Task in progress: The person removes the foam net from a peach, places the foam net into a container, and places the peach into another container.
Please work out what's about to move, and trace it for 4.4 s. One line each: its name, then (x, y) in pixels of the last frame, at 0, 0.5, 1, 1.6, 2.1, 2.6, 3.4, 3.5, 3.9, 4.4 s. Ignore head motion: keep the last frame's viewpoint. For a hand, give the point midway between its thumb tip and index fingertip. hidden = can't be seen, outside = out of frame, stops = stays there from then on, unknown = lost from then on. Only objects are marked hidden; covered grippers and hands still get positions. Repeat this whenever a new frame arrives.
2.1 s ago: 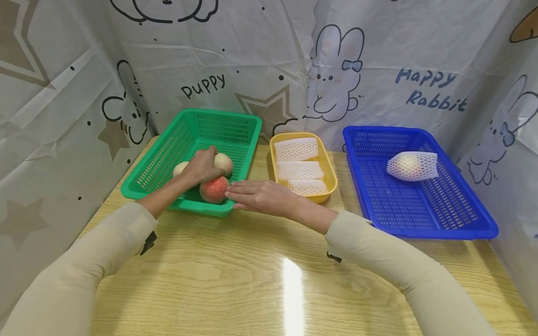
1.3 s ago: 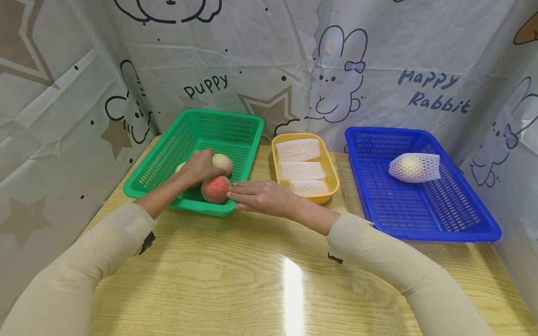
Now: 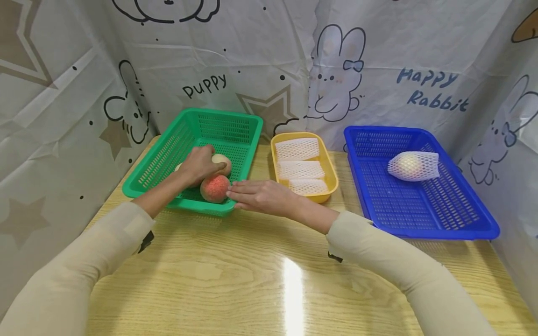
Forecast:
left hand: (216, 162) (215, 158) (220, 150) (238, 150) (259, 152) (281, 159) (323, 185) (329, 189) (345, 201) (358, 215)
right hand: (228, 200) (229, 200) (229, 200) (250, 186) (274, 172) (297, 165) (338, 155) (342, 154) (358, 153) (378, 153)

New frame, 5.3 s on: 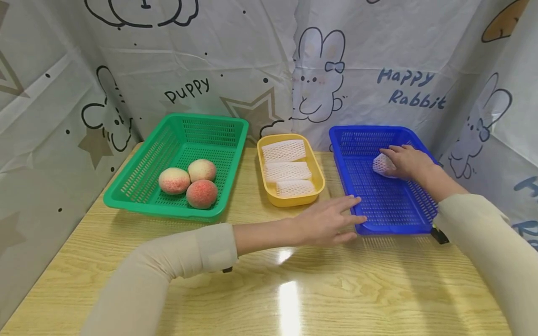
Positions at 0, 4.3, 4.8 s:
pale yellow peach: (388, 165) (400, 173) (400, 167)
white foam net sleeve: (384, 165) (408, 178) (403, 168)
right hand: (374, 161) (389, 172) (387, 167)

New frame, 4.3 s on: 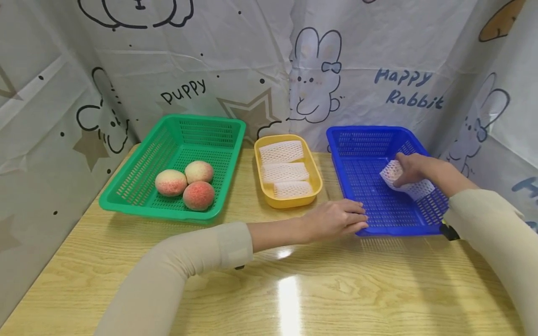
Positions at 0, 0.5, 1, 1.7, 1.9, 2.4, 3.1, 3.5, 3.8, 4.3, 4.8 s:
pale yellow peach: (397, 175) (396, 168) (394, 164) (378, 159) (374, 158) (366, 155) (346, 164) (337, 166) (331, 168) (321, 171) (313, 182)
white foam net sleeve: (403, 181) (396, 170) (392, 164) (376, 159) (372, 158) (365, 155) (345, 164) (336, 166) (330, 168) (321, 171) (313, 182)
left hand: (357, 221) (357, 221) (356, 221) (357, 221) (356, 221) (356, 221) (356, 220) (346, 216) (334, 212) (315, 209) (295, 208)
right hand: (386, 172) (385, 167) (382, 164) (366, 159) (362, 159) (355, 158) (337, 164) (329, 167) (322, 170) (312, 174) (305, 184)

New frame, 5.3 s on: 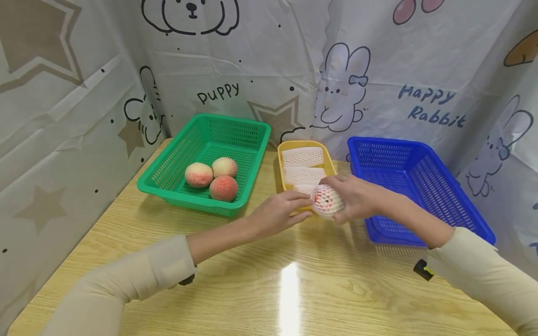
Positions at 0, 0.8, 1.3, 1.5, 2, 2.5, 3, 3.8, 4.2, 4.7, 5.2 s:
pale yellow peach: (328, 201) (315, 217) (310, 222) (308, 225) (307, 224) (306, 223) (304, 222) (300, 218) stops
white foam net sleeve: (328, 201) (315, 217) (310, 222) (308, 225) (307, 224) (306, 223) (305, 223) (307, 218) (307, 218) (305, 218) (298, 220)
left hand: (305, 207) (298, 214) (294, 218) (293, 220) (291, 220) (286, 217) (281, 212) (282, 201) (281, 199) (281, 203) (277, 205)
right hand: (319, 199) (308, 214) (302, 219) (299, 221) (298, 221) (300, 221) (300, 219) (310, 211) (314, 211) (300, 214) (290, 217)

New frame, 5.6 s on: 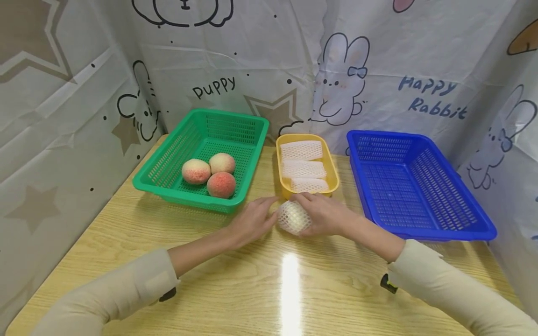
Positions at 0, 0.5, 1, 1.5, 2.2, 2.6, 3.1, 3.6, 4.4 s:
pale yellow peach: (294, 217) (293, 219) (296, 213) (299, 207) (297, 200) (295, 197) (286, 186) (278, 175) (261, 160)
white foam net sleeve: (294, 217) (293, 219) (295, 213) (296, 207) (297, 202) (297, 200) (297, 188) (302, 174) (306, 157)
left hand: (272, 204) (270, 211) (274, 212) (282, 203) (287, 199) (284, 197) (280, 188) (272, 176) (254, 161)
right hand: (289, 216) (288, 216) (289, 211) (292, 205) (293, 199) (291, 196) (298, 182) (302, 169) (309, 153)

